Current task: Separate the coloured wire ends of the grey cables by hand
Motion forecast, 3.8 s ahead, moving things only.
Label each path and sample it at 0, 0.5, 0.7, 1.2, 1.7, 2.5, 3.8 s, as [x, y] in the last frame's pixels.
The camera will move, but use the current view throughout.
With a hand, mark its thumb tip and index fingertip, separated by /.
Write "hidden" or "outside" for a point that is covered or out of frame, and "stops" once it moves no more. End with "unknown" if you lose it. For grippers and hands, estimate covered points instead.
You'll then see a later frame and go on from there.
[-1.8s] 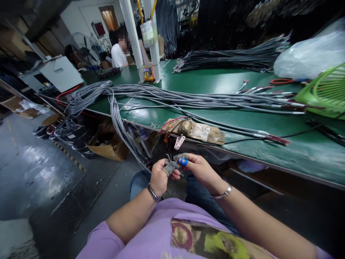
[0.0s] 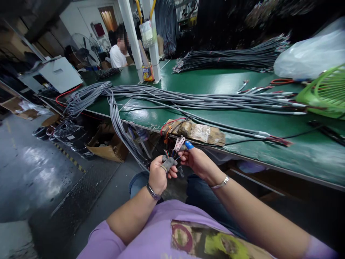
right hand: [184, 142]/[179, 149] [184, 135]/[178, 145] [183, 136]/[178, 143] [184, 135]/[178, 144] [186, 135]/[179, 143] [183, 135]/[178, 143] [181, 137]/[178, 144]

